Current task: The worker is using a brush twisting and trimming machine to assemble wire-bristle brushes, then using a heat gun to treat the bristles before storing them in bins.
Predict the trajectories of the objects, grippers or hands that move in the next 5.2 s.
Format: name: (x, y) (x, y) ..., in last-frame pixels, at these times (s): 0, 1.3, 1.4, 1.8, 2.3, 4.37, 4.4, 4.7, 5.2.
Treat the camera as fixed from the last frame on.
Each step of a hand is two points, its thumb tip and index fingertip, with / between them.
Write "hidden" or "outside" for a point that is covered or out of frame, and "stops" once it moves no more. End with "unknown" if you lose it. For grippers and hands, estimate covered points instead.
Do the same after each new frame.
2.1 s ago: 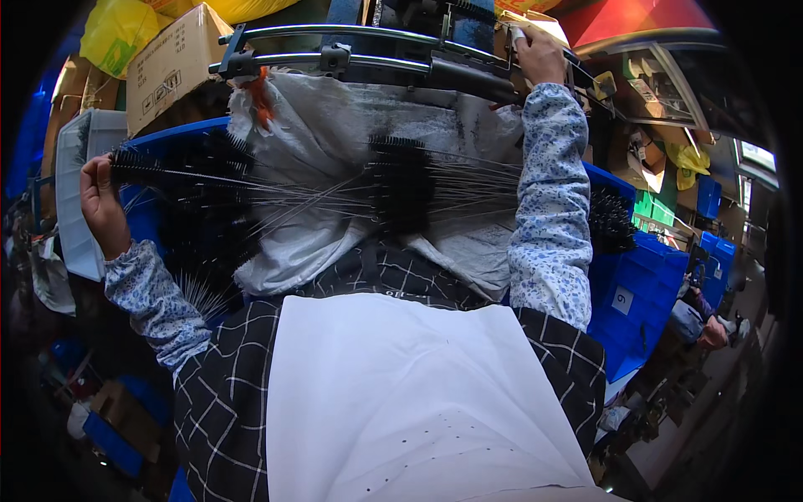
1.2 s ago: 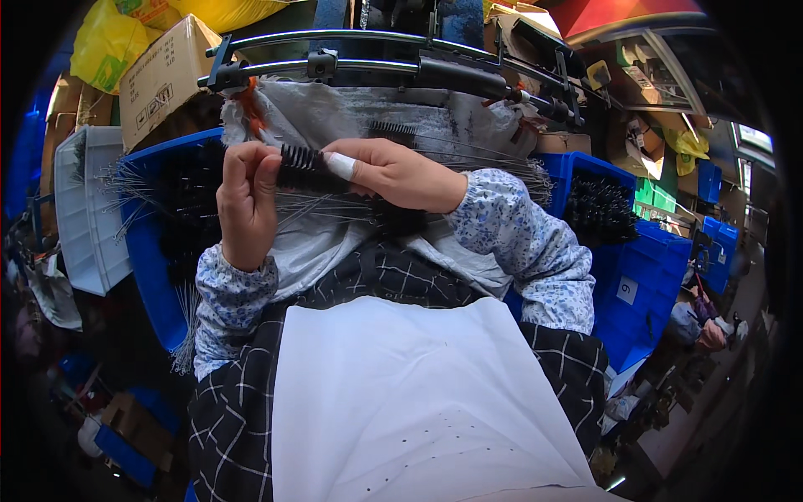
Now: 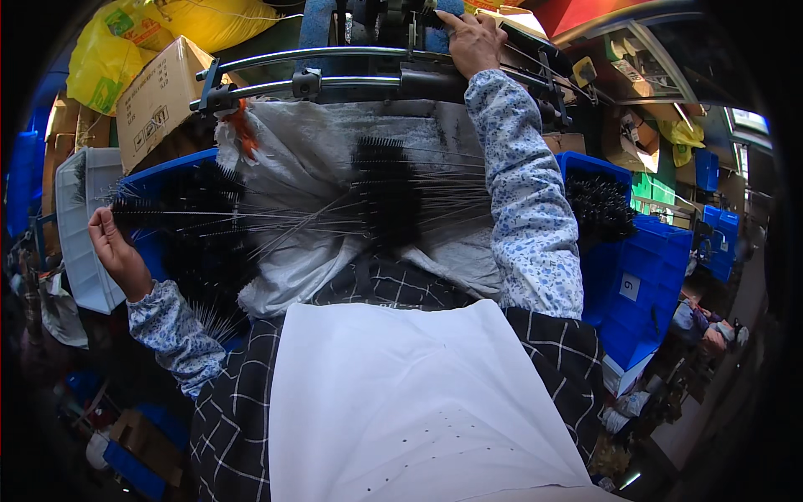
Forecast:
black wire-handled brush: (430, 18) (383, 7) (394, 7) (453, 15) (417, 85) hidden hidden hidden hidden
black wire-handled brush: (138, 211) (107, 224) (107, 223) (111, 214) (286, 116) (388, 9) (384, 9) (412, 9) (451, 13)
black wire-handled brush: hidden hidden hidden hidden hidden (86, 269) (88, 264) (96, 254) (142, 178)
black sliding machine carriage: (439, 83) (368, 82) (377, 81) (452, 80) (448, 82) (371, 80) (367, 80) (397, 75) (461, 78)
left hand: (104, 216)/(110, 206) (71, 246)/(70, 234) (72, 242)/(71, 230) (74, 231)/(76, 219) (229, 109)/(241, 99) (70, 262)/(59, 266) (74, 255)/(62, 259) (83, 247)/(72, 246) (99, 190)/(105, 170)
right hand: (449, 29)/(444, 15) (404, 31)/(414, 12) (414, 32)/(424, 12) (485, 35)/(490, 26) (505, 97)/(496, 72) (417, 28)/(427, 10) (411, 28)/(422, 10) (432, 31)/(442, 15) (503, 30)/(503, 24)

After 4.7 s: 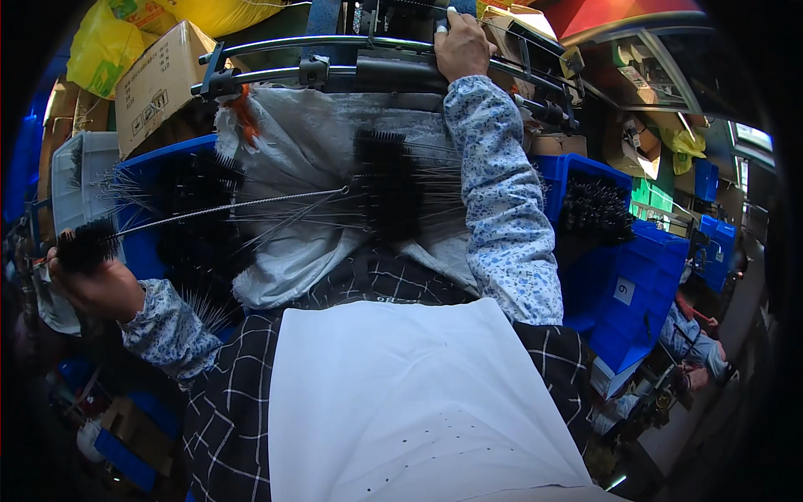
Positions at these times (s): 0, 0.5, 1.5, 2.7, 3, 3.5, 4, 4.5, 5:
black wire-handled brush: (420, 5) (459, 10) hidden hidden hidden hidden hidden hidden hidden
black wire-handled brush: (88, 245) (137, 167) (447, 18) (419, 5) (395, 5) (465, 12) (409, 131) hidden hidden
black wire-handled brush: hidden hidden hidden (99, 260) (114, 230) (147, 186) (372, 96) (461, 18) (458, 17)
pile of black brushes: (388, 188) (388, 188) (388, 188) (388, 188) (388, 188) (388, 188) (388, 188) (393, 192) (392, 208)
black sliding machine carriage: (401, 70) (465, 76) (450, 81) (405, 69) (369, 73) (462, 80) stops
left hand: (75, 238)/(64, 237) (92, 179)/(99, 158) (171, 212)/(176, 220) (89, 259)/(70, 253) (78, 240)/(82, 225) (102, 191)/(108, 175) (335, 63)/(339, 74) (412, 162)/(393, 150) (368, 222)/(369, 187)
right hand: (440, 28)/(451, 13) (511, 31)/(511, 25) (466, 30)/(467, 17) (443, 25)/(453, 7) (417, 23)/(430, 5) (508, 27)/(514, 18) (477, 134)/(469, 104) (483, 37)/(482, 26) (477, 35)/(476, 24)

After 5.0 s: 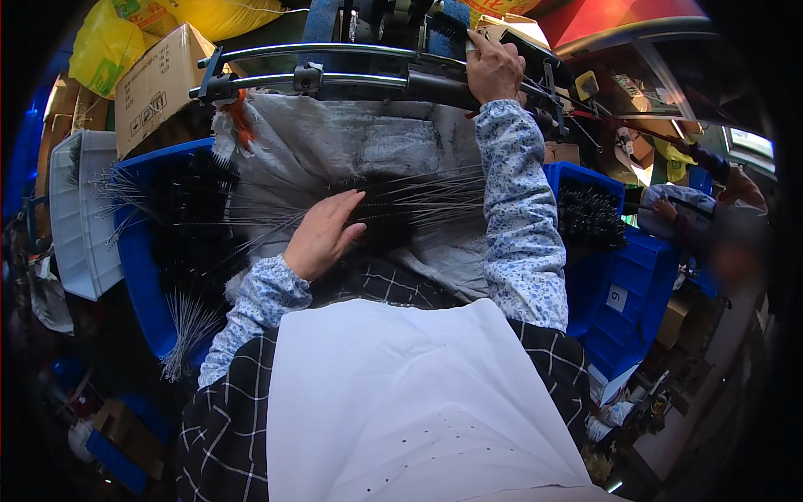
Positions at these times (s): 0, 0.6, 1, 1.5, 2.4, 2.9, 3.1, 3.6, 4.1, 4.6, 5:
black wire-handled brush: (449, 26) (444, 18) (453, 19) (426, 14) (444, 22) (464, 51) (384, 150) stops
black wire-handled brush: hidden hidden hidden (107, 290) (101, 239) (213, 135) (348, 118) (448, 27) (441, 19) (437, 17) (410, 10)
black wire-handled brush: hidden hidden hidden hidden hidden hidden hidden hidden hidden (135, 252) (89, 290)
black sliding machine carriage: (447, 89) (447, 89) (447, 89) (421, 82) (434, 87) (448, 89) (448, 89) (448, 89) (448, 89) (432, 84) (399, 79)
left hand: (359, 227)/(360, 192) (197, 273)/(202, 268) (184, 260)/(187, 257) (88, 297)/(73, 296) (92, 236)/(72, 240) (162, 131)/(169, 119) (298, 110)/(304, 98) (201, 275)/(207, 278) (199, 270)/(205, 271) (112, 273)/(112, 258) (80, 292)/(59, 297)
right hand: (469, 45)/(469, 33) (470, 38)/(465, 20) (479, 51)/(495, 34) (456, 42)/(469, 24) (470, 44)/(479, 29) (526, 84)/(521, 72) (409, 138)/(398, 109) (464, 42)/(469, 29) (463, 32)/(455, 18) (466, 45)/(477, 29) (438, 35)/(449, 19)

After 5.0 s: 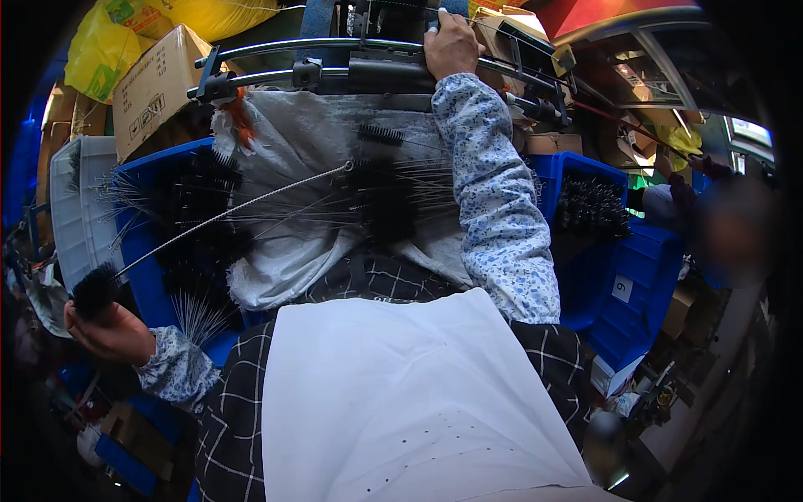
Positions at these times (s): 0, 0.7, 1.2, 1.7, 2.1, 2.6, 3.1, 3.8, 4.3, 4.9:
black wire-handled brush: (401, 4) (452, 15) (391, 124) hidden hidden hidden hidden hidden hidden hidden
black wire-handled brush: (97, 290) (131, 212) (303, 117) (444, 21) (440, 15) (434, 9) (440, 10) (397, 4) (436, 7) (422, 64)
black wire-handled brush: hidden hidden hidden hidden hidden (101, 300) (122, 258) (113, 274) (114, 260) (246, 121)
black sliding machine carriage: (393, 73) (452, 81) (444, 82) (444, 82) (444, 82) (444, 82) (440, 82) (381, 73) (428, 75) (441, 81)
left hand: (87, 293)/(67, 299) (95, 235)/(98, 217) (254, 115)/(265, 111) (194, 247)/(191, 246) (208, 256)/(215, 260) (91, 309)/(79, 310) (107, 255)/(90, 260) (97, 270)/(82, 277) (99, 262)/(85, 265) (197, 122)/(209, 115)
right hand: (431, 27)/(441, 11) (485, 29)/(489, 18) (471, 113)/(464, 87) (461, 35)/(461, 23) (457, 30)/(459, 18) (463, 26)/(457, 12) (470, 41)/(484, 25) (422, 25)/(434, 7) (461, 35)/(471, 16) (505, 89)/(497, 67)

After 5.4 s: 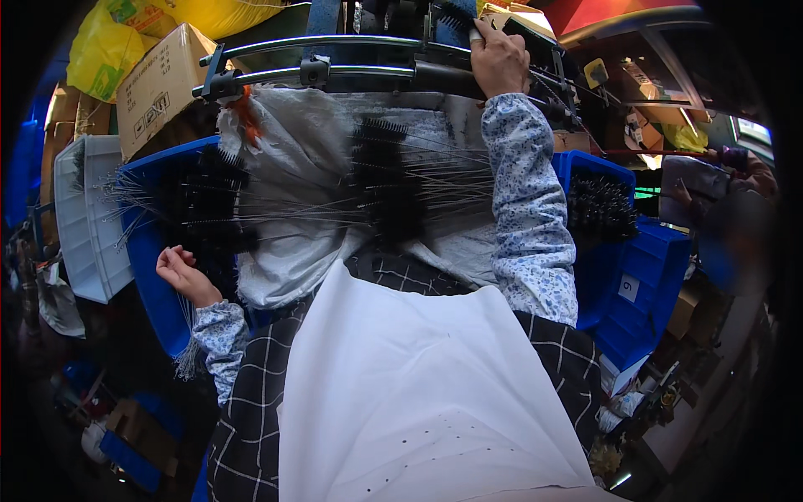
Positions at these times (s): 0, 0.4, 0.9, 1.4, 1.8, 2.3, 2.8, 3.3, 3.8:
black wire-handled brush: (457, 18) (451, 13) (448, 4) (433, 4) (398, 1) (455, 8) (469, 45) hidden hidden
black wire-handled brush: hidden hidden (173, 260) (115, 271) (117, 266) (122, 250) (191, 152) (436, 20) (448, 12)
black sliding machine carriage: (452, 78) (452, 78) (452, 78) (427, 71) (375, 71) (454, 74) stops
left hand: (168, 250)/(170, 245) (208, 244)/(212, 241) (141, 274)/(143, 264) (94, 286)/(85, 269) (97, 279)/(90, 260) (97, 267)/(97, 249) (145, 160)/(152, 145) (181, 185)/(183, 174) (166, 225)/(172, 226)
right hand: (471, 29)/(475, 17) (469, 28)/(470, 17) (471, 22)/(477, 3) (462, 31)/(472, 14) (421, 20)/(433, 4) (483, 36)/(494, 20) (533, 75)/(526, 59) (457, 39)/(457, 28) (469, 25)/(469, 12)

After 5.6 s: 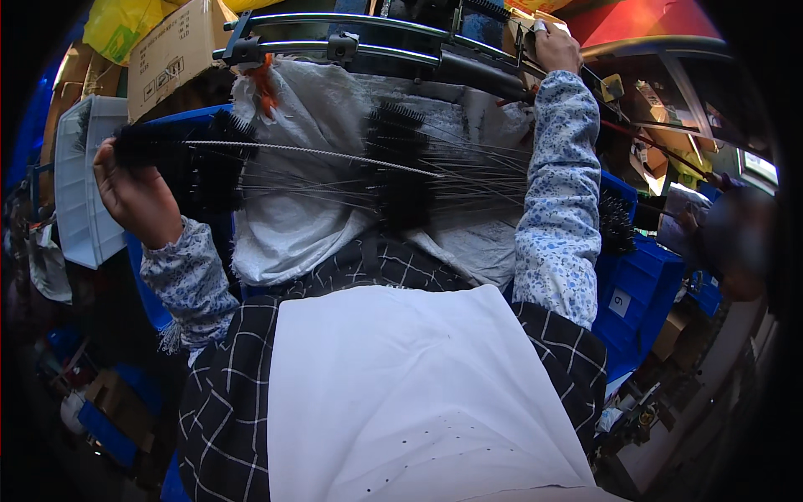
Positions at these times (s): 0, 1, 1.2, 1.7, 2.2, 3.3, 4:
black wire-handled brush: (151, 146) (477, 10) (474, 9) (484, 6) outside (513, 15) hidden
black wire-handled brush: hidden hidden (215, 157) (94, 202) (87, 218) (178, 117) (483, 14)
black sliding machine carriage: (482, 74) (471, 75) (471, 75) (472, 74) (435, 60) (482, 72) (482, 72)
left hand: (106, 159)/(113, 140) (186, 148)/(190, 155) (185, 147)/(190, 153) (73, 204)/(66, 206) (70, 220)/(59, 222) (139, 120)/(145, 104) (191, 111)/(189, 113)
right hand: (535, 25)/(543, 22) (492, 27)/(495, 14) (490, 25)/(491, 11) (509, 41)/(523, 27) (477, 24)/(488, 8) (558, 51)/(554, 45) (498, 27)/(501, 15)

